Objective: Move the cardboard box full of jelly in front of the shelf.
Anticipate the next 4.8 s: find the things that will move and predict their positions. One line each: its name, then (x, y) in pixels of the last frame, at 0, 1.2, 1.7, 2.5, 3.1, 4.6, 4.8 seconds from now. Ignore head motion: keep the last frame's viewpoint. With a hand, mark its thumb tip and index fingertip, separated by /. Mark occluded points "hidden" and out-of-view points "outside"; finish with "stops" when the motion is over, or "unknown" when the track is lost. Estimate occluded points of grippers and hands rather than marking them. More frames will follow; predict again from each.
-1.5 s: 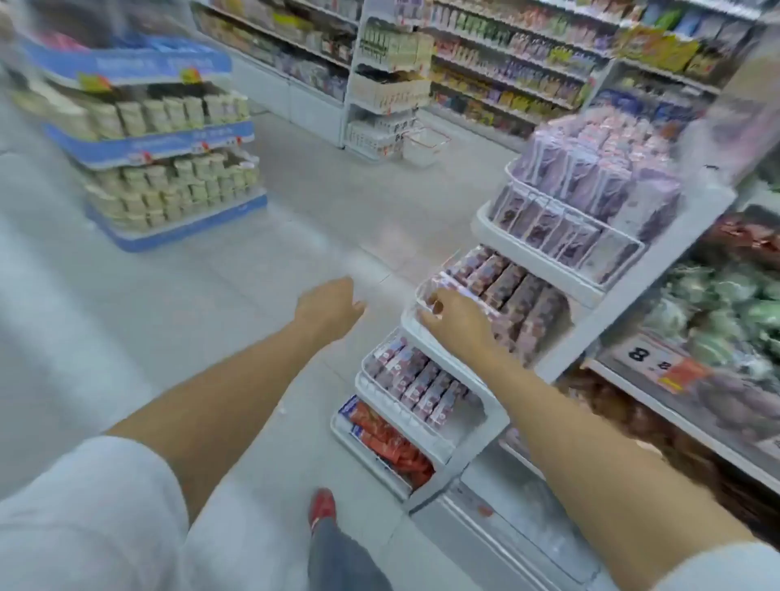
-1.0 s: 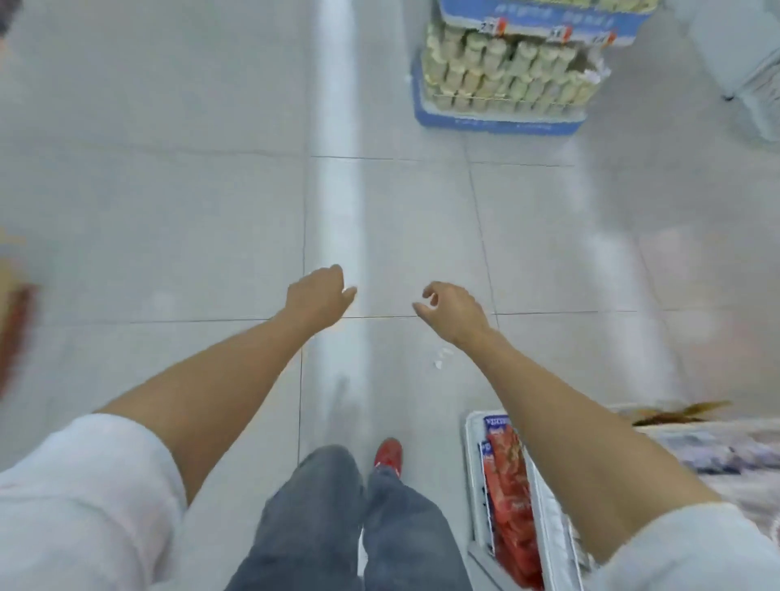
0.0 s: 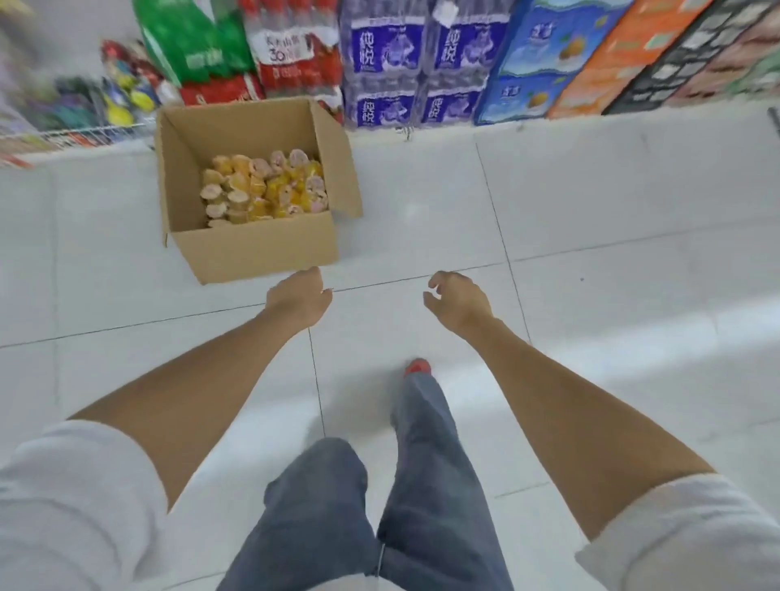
open cardboard box of jelly cups: (253, 191) (251, 179) (242, 198) (110, 516) outside outside outside
left hand: (326, 287)/(315, 288) (246, 219)/(244, 243) (252, 272)/(250, 269) outside outside outside outside
right hand: (428, 294)/(432, 287) (256, 130)/(255, 119) (235, 142)/(241, 132) (24, 462)/(25, 453) outside outside outside

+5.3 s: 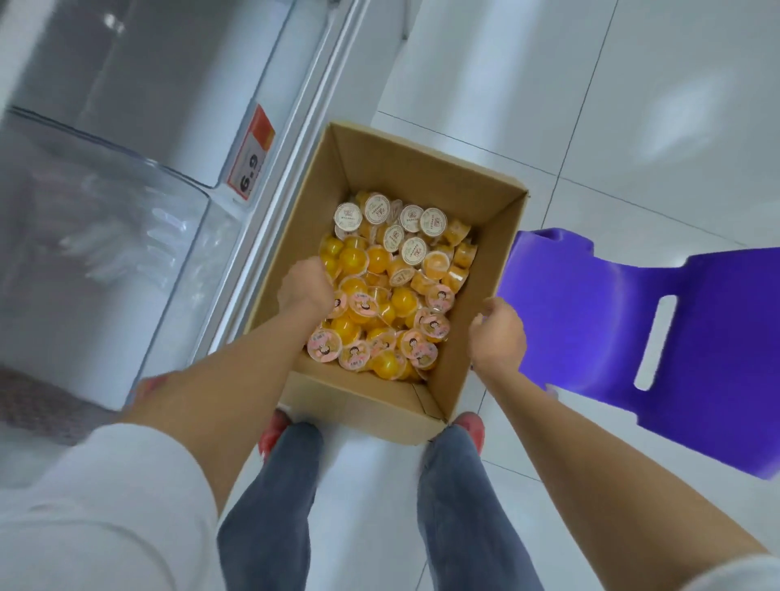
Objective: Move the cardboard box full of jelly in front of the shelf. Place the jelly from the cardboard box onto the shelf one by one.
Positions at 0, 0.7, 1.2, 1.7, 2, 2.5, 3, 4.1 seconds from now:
orange jelly cup with pink lid: hidden hidden hidden hidden hidden (336, 306) (351, 279) (106, 97)
orange jelly cup with pink lid: hidden hidden hidden hidden hidden (349, 264) (338, 233) (138, 46)
left hand: (310, 282)/(319, 272) (293, 328)/(301, 327) (307, 325)/(304, 318) (328, 332)/(334, 326) (340, 318)/(341, 311) (354, 304)/(337, 313) (344, 283)/(341, 289) (82, 93)/(59, 87)
right hand: (489, 318)/(485, 308) (440, 271)/(425, 267) (389, 222)/(384, 231) (374, 223)/(373, 224) (374, 224)/(362, 223) (363, 273)/(333, 259) (334, 219)/(325, 229) (112, 33)/(121, 22)

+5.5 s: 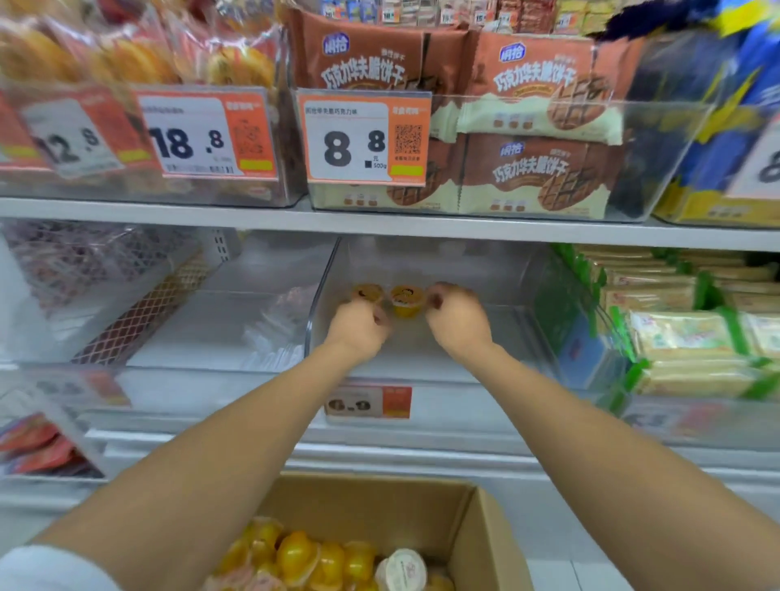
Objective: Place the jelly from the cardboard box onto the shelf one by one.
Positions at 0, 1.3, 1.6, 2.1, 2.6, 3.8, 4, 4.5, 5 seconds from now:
orange jelly cup with pink lid: hidden (216, 542) (258, 539) (402, 383) (431, 305) (439, 298) stops
orange jelly cup with pink lid: hidden outside (313, 545) (451, 366) (470, 316) (476, 304) stops
orange jelly cup with pink lid: hidden hidden hidden hidden hidden hidden hidden (233, 550) (270, 538)
orange jelly cup with pink lid: hidden hidden hidden hidden hidden hidden hidden outside (345, 559)
left hand: (384, 325)/(384, 334) (208, 558)/(209, 527) (269, 532)/(239, 527) (428, 366)/(399, 366) (452, 309)/(422, 318) (391, 337)/(384, 330) (345, 411)/(341, 416) outside/(212, 530) (289, 554)/(259, 535)
right hand: (437, 307)/(426, 309) outside (336, 536)/(338, 543) (480, 357)/(459, 339) (478, 317)/(480, 307) (458, 327)/(449, 322) (403, 418)/(401, 417) outside (361, 542)/(343, 553)

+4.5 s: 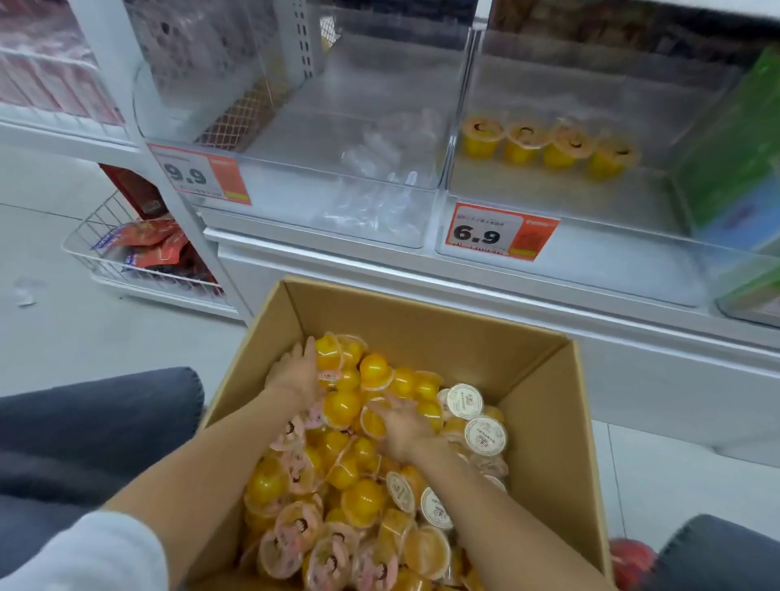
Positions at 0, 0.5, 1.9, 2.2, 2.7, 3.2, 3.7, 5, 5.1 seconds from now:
orange jelly cup with pink lid: (327, 352) (365, 347) (516, 169) (501, 167) (501, 172) (490, 155) hidden (479, 153) (479, 153)
orange jelly cup with pink lid: (377, 418) (427, 376) (561, 182) (558, 177) (544, 172) (524, 169) stops
orange jelly cup with pink lid: hidden hidden hidden hidden hidden hidden hidden (343, 351) (361, 355)
orange jelly cup with pink lid: hidden hidden hidden hidden hidden hidden hidden (386, 368) (417, 366)
left hand: (328, 388)/(308, 335) (383, 361)/(354, 344) (527, 188)/(523, 156) (511, 189)/(513, 159) (518, 181)/(502, 166) (484, 158)/(491, 153) (517, 174)/(519, 178) (339, 383)/(330, 360) (371, 378)/(360, 341)
right hand: (380, 449)/(368, 402) (443, 365)/(424, 371) (571, 181)/(578, 171) (572, 184)/(572, 175) (544, 179)/(547, 172) (523, 174)/(523, 164) (575, 161)/(568, 166) (392, 364)/(389, 352) (422, 352)/(417, 349)

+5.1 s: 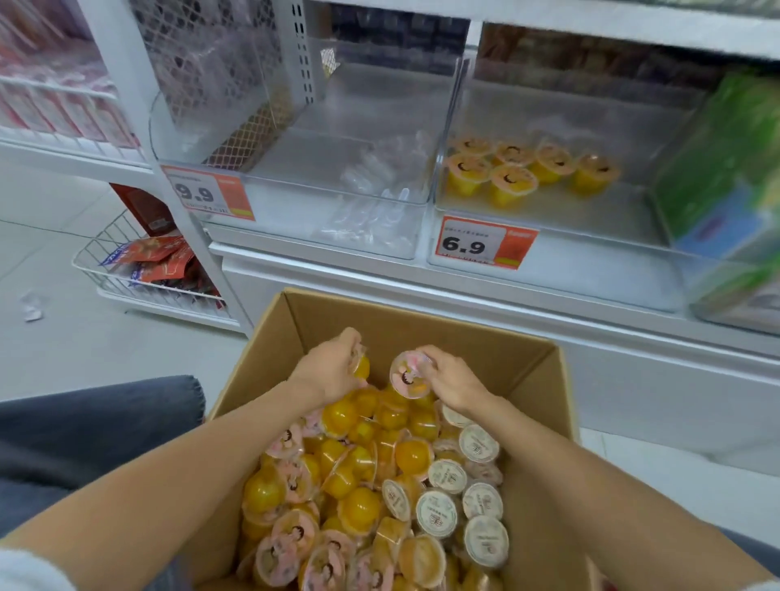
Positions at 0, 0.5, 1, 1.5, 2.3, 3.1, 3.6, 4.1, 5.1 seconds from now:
orange jelly cup with pink lid: (358, 363) (598, 180) (557, 194) stops
orange jelly cup with pink lid: (412, 374) (649, 190) (598, 211) (593, 200) (603, 199) stops
orange jelly cup with pink lid: hidden hidden hidden hidden hidden (320, 374) (433, 338) (517, 172) (469, 208)
orange jelly cup with pink lid: hidden hidden hidden hidden hidden (392, 410) (470, 338) (564, 178) (507, 214)
left hand: (367, 385)/(357, 349) (624, 218)/(608, 149) (565, 228)/(566, 186) (568, 211)/(564, 178) (363, 382)/(361, 363) (331, 388)/(314, 371) (447, 371)/(434, 321) (522, 206)/(507, 160) (491, 220)/(482, 193)
right hand: (417, 360)/(412, 357) (686, 165)/(662, 197) (616, 207)/(607, 206) (600, 202)/(602, 192) (435, 386)/(427, 368) (402, 406)/(396, 384) (476, 338)/(476, 320) (588, 171)/(578, 190) (519, 217)/(525, 214)

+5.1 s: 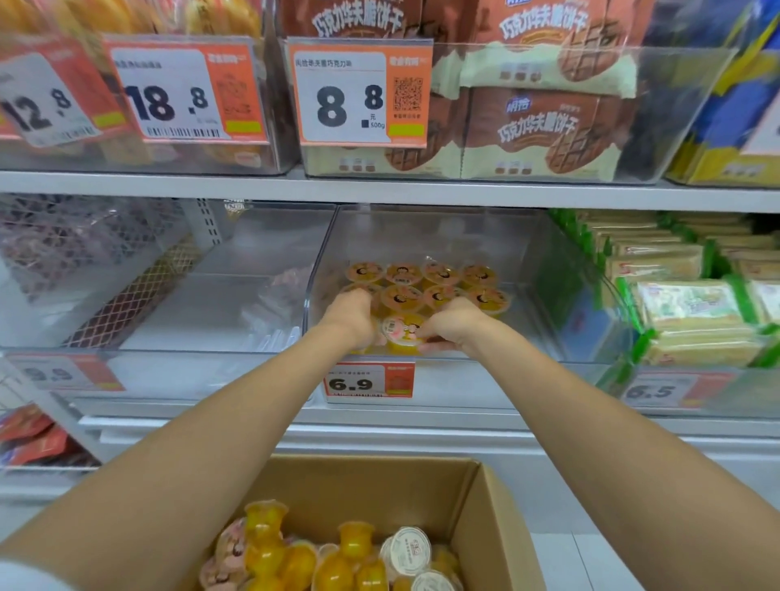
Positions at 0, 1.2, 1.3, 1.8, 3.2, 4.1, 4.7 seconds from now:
orange jelly cup with pink lid: (264, 517) (264, 517) (264, 517) (260, 520) (457, 332) (450, 328) (450, 328)
orange jelly cup with pink lid: hidden (322, 581) (306, 581) (302, 573) (499, 335) stops
left hand: (387, 343)/(376, 315) (248, 583)/(240, 583) (248, 579)/(231, 564) (282, 515)/(249, 533) (474, 355)/(448, 306) (270, 503)/(276, 505) (294, 577)/(267, 537)
right hand: (413, 335)/(422, 329) outside/(328, 551) outside/(300, 570) (293, 579)/(303, 561) (499, 343)/(504, 349) (361, 493)/(355, 491) (328, 546)/(348, 535)

